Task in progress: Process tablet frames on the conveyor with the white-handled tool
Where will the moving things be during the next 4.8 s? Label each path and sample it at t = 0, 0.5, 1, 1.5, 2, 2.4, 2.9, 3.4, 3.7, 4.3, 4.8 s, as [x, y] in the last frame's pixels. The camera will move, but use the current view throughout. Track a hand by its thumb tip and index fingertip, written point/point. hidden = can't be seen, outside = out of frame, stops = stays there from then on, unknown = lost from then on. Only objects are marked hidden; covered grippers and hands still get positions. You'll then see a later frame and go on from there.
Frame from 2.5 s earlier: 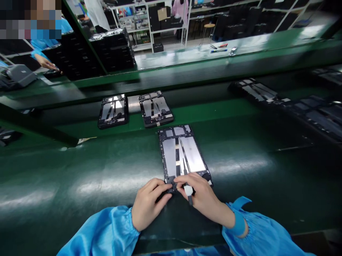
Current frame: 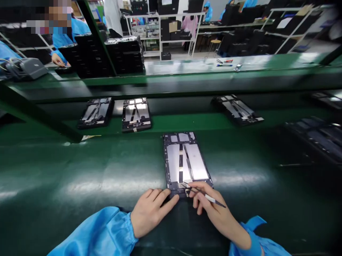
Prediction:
black tweezers with white handle band: [209, 198] [205, 201] [208, 203] [211, 207] [197, 210] [208, 186] [187, 168] [186, 168] [186, 168] [203, 174] [202, 175]
left hand: [167, 203]/[178, 195] [167, 203]/[176, 194] [166, 203]/[175, 197] [170, 219]/[179, 215] [175, 238]/[186, 235] [174, 230]/[185, 228] [168, 203]/[173, 198] [168, 203]/[173, 198] [166, 204]/[176, 197] [166, 201]/[176, 196] [166, 201]/[177, 194]
right hand: [197, 192]/[188, 187] [191, 196]/[189, 198] [192, 196]/[187, 195] [189, 207]/[189, 205] [184, 217]/[189, 219] [189, 193]/[195, 196] [172, 178]/[179, 179] [172, 179]/[180, 179] [173, 178]/[180, 178] [188, 180]/[192, 184] [187, 180]/[192, 183]

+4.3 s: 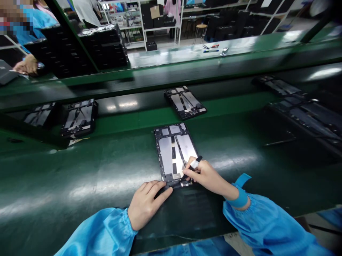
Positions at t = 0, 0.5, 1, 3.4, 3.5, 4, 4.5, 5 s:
black tweezers with white handle band: [194, 164] [194, 165] [201, 162] [217, 149] [212, 150] [207, 173] [200, 181] [184, 182]
black tablet frame with silver panels: [79, 118] [79, 118] [79, 118] hidden [166, 155] [179, 158] [176, 152] [177, 152]
right hand: [181, 171]/[185, 174] [181, 172]/[185, 174] [188, 163]/[193, 169] [207, 143]/[201, 138] [206, 145]/[200, 139] [201, 185]/[198, 157] [192, 177]/[185, 168] [175, 179]/[170, 176]

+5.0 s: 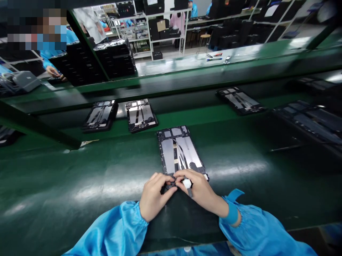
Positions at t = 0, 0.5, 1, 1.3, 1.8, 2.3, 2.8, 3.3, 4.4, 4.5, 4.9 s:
black tweezers with white handle band: [188, 184] [187, 185] [185, 186] [185, 187] [204, 190] [208, 187] [198, 193] [209, 192] [204, 177] [197, 165] [182, 161]
left hand: [175, 186]/[174, 183] [174, 186]/[173, 187] [167, 192]/[173, 185] [165, 194]/[174, 186] [167, 194]/[174, 186] [166, 193]/[175, 186] [165, 194]/[173, 188] [175, 225]/[184, 220] [174, 219]/[185, 218] [171, 207]/[179, 204] [167, 194]/[172, 190]
right hand: [179, 182]/[174, 178] [178, 183]/[173, 179] [179, 183]/[172, 180] [182, 182]/[171, 179] [191, 185]/[181, 179] [194, 183]/[191, 186] [186, 190]/[180, 190] [191, 197]/[191, 198] [188, 186]/[193, 188] [183, 176]/[189, 176] [170, 172]/[177, 172]

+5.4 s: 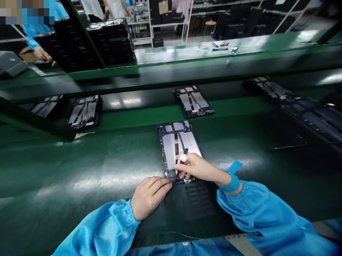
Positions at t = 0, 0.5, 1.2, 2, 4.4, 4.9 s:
black tweezers with white handle band: [183, 158] [183, 158] [198, 160] [197, 161] hidden [208, 137]
left hand: [167, 189]/[172, 185] [166, 190]/[174, 185] [165, 188]/[174, 183] [170, 187]/[179, 179] unknown
right hand: [171, 168]/[177, 168] [172, 168]/[178, 169] [185, 167]/[188, 170] [185, 166]/[189, 170] unknown

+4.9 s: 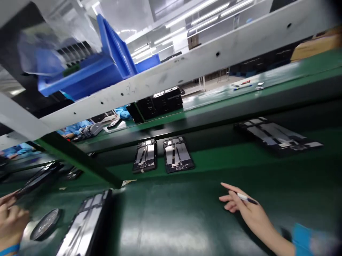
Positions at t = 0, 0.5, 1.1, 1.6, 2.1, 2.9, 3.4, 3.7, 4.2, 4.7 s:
black tweezers with white handle band: [242, 197] [209, 172] [195, 163] [293, 249] outside outside outside outside outside outside
black tablet frame with silver panels: [177, 154] [177, 154] [171, 156] [220, 211] [223, 207] stops
right hand: [228, 190]/[220, 185] [203, 170]/[198, 164] [190, 162]/[188, 159] [266, 237]/[255, 215] [247, 255]/[234, 243] outside/[224, 247] outside/[220, 247] outside/[220, 248] outside/[238, 254] outside

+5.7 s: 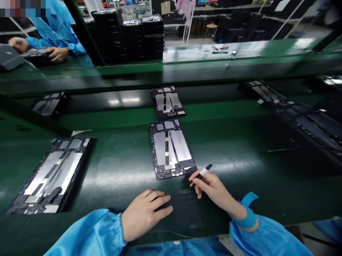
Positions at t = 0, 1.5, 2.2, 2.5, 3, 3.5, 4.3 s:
black tweezers with white handle band: [204, 172] [175, 152] [173, 154] [173, 154] [187, 156] [186, 157] [198, 155]
left hand: [168, 211]/[175, 207] [158, 183]/[161, 180] [158, 183]/[161, 180] [157, 183]/[162, 180] [155, 184]/[164, 180] [155, 184]/[165, 178] [160, 185]/[164, 178]
right hand: [189, 178]/[188, 181] [160, 162]/[169, 162] [160, 166]/[166, 166] [161, 165]/[166, 165] [174, 162]/[177, 166] [173, 163]/[177, 168] [185, 157]/[187, 162]

